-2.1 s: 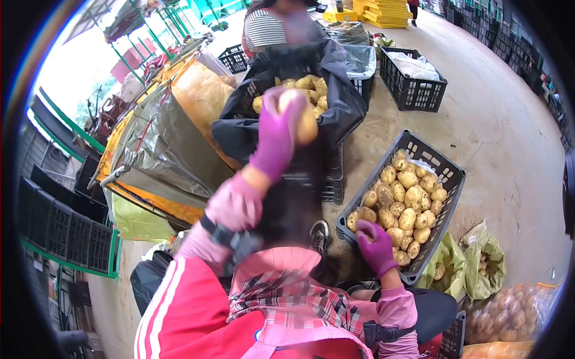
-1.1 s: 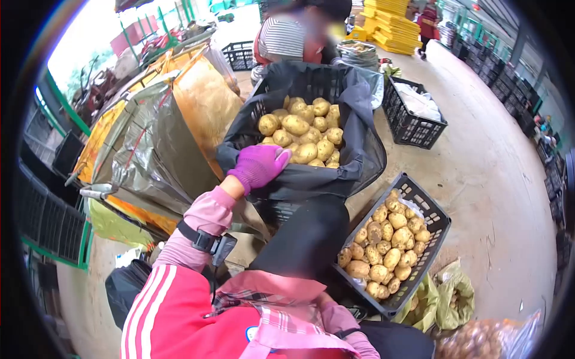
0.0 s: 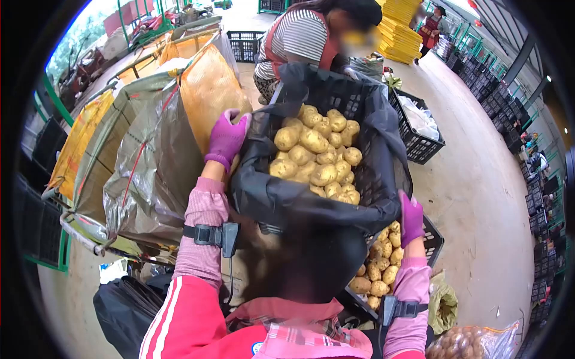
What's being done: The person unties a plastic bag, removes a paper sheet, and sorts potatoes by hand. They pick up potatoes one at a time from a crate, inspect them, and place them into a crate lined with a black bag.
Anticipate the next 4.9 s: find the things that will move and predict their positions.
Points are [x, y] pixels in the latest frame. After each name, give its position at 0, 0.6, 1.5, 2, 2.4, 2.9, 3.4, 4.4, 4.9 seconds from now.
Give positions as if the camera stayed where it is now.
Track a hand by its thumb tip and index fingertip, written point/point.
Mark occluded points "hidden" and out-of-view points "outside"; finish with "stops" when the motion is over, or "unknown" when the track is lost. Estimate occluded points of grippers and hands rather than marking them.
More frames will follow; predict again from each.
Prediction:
black liner bag: [322, 153] [324, 147] [322, 154] [319, 162] [315, 159] [315, 159] [314, 155] [316, 166] [318, 152]
left hand: [251, 113]/[242, 114] [274, 57]/[267, 62] [289, 82]/[284, 85] [268, 96]/[266, 98] [266, 72]/[266, 73] [321, 113]/[341, 89] [285, 67]/[280, 63] [279, 73]/[281, 71] [323, 77]/[326, 91]
right hand: [402, 196]/[400, 192] [387, 182]/[408, 162] [386, 186]/[394, 168] [389, 179]/[397, 169] [385, 230]/[392, 222] [400, 271]/[404, 266] [396, 237]/[399, 229] [402, 147]/[401, 130] [380, 170]/[383, 148]

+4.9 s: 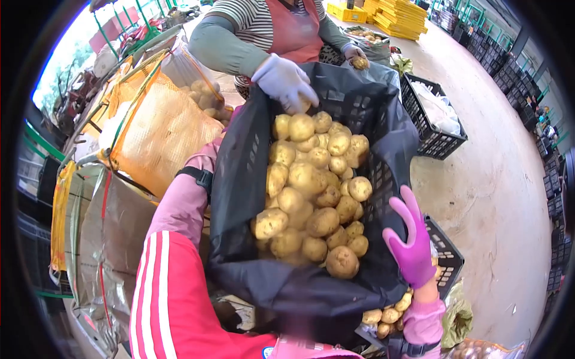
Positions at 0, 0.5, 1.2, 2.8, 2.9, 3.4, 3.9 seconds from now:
black liner bag: [313, 188] [321, 199] stops
yellow potato: hidden hidden [415, 326] [381, 261] hidden hidden hidden
left hand: [308, 83]/[315, 100] [190, 129]/[208, 103] [411, 335]/[408, 315] [387, 279]/[387, 255] [405, 311]/[416, 286] [412, 325]/[417, 313] [412, 347]/[421, 325]
right hand: [389, 234]/[396, 201] [433, 276]/[440, 265] [413, 329]/[427, 310] [434, 337]/[434, 326] [431, 325]/[434, 314] [381, 300]/[390, 294] [415, 350]/[427, 330]

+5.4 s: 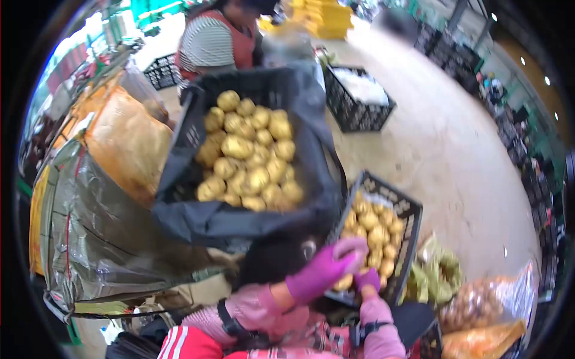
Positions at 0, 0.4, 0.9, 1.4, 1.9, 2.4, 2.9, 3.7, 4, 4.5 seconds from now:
speckled yellow potato: hidden [367, 256] [370, 247] [369, 247] [284, 141] hidden hidden hidden hidden hidden
large potato with brown patches: hidden hidden hidden hidden hidden hidden [349, 242] [380, 268] [381, 269] [368, 274]
left hand: [359, 256]/[364, 244] [355, 253]/[352, 236] [350, 240]/[360, 225] [362, 260]/[361, 229] [298, 174]/[283, 149] [373, 317]/[383, 302] [377, 290]/[383, 274] [376, 261]/[381, 244] [378, 271]/[378, 243] [367, 268]/[368, 253]
right hand: [356, 271]/[369, 269] [370, 254]/[373, 246] [375, 257]/[391, 231] [398, 249]/[390, 230] [410, 261]/[401, 250] [365, 254]/[373, 248] [345, 248]/[351, 235] [372, 289]/[402, 252] [373, 288]/[402, 257] [378, 277]/[388, 258]

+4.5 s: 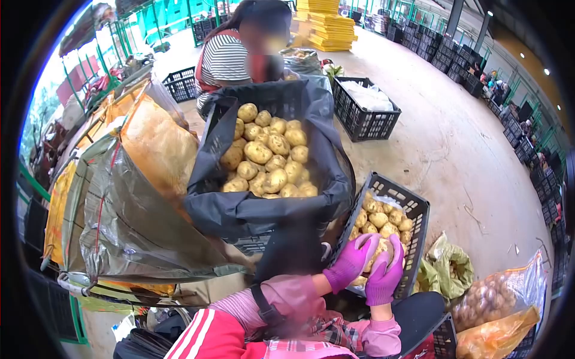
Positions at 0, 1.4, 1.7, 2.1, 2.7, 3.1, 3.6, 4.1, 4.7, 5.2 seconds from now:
large potato with brown patches: [377, 254] [387, 266] [386, 269] [379, 264] [380, 260] [380, 260] [386, 255] [389, 257] [390, 259] [396, 260]
left hand: [377, 250]/[377, 238] [379, 257]/[382, 246] [377, 248]/[382, 240] [375, 242]/[385, 240] [386, 250]/[385, 243] [374, 237]/[379, 242] [384, 248]/[386, 234] [385, 247]/[390, 231] [381, 246]/[388, 232] [386, 250]/[394, 239]
right hand: [386, 253]/[394, 238] [380, 258]/[388, 245] [393, 253]/[388, 249] [392, 254]/[392, 242] [380, 266]/[399, 242] [378, 275]/[399, 245] [381, 267]/[403, 241] [377, 271]/[414, 243] [380, 273]/[410, 245] [412, 263]/[411, 246]

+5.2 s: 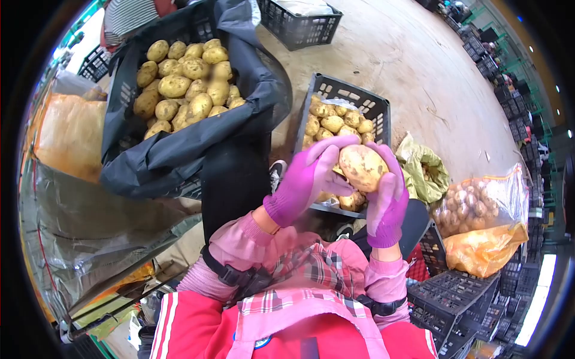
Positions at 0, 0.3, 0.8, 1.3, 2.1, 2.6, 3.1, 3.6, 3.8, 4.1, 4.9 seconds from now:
large potato with brown patches: [363, 168] [363, 172] [361, 168] [229, 69] [230, 86] stops
round blemished potato: hidden hidden hidden hidden hidden [355, 143] [356, 197] [347, 212] hidden hidden hidden
left hand: [347, 158]/[355, 142] [351, 174]/[353, 148] [344, 160]/[352, 148] [228, 81]/[197, 59] [97, 138]/[101, 144] [111, 193]/[103, 181] [356, 209]/[353, 174] [341, 250]/[343, 199] unknown
right hand: [387, 173]/[380, 149] [384, 171]/[369, 150] [385, 157]/[363, 147] [392, 158]/[384, 147] [327, 164]/[329, 147] [366, 151]/[361, 127] [370, 216]/[378, 171] [376, 195]/[358, 183] [386, 182]/[380, 171] [390, 172]/[381, 168] [312, 155]/[315, 138]

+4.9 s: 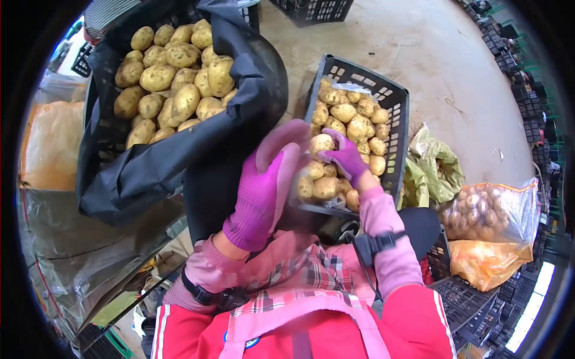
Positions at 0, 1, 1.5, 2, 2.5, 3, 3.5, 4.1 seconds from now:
tan potato: [323, 146] [310, 187] [127, 338] hidden hidden hidden hidden hidden
small pale potato: hidden [357, 141] [68, 302] hidden hidden hidden hidden hidden
large pale potato: [326, 188] [326, 188] [326, 188] [326, 188] [326, 188] [322, 191] [324, 187] [340, 202]
left hand: [294, 143]/[298, 125] [310, 163]/[324, 163] [69, 327]/[70, 269] unknown
right hand: [319, 155]/[323, 133] [350, 152]/[353, 134] [379, 208]/[372, 180] [371, 213]/[369, 194] [369, 209]/[369, 191] [325, 196]/[329, 177] [323, 195]/[329, 177] [334, 235]/[366, 175]

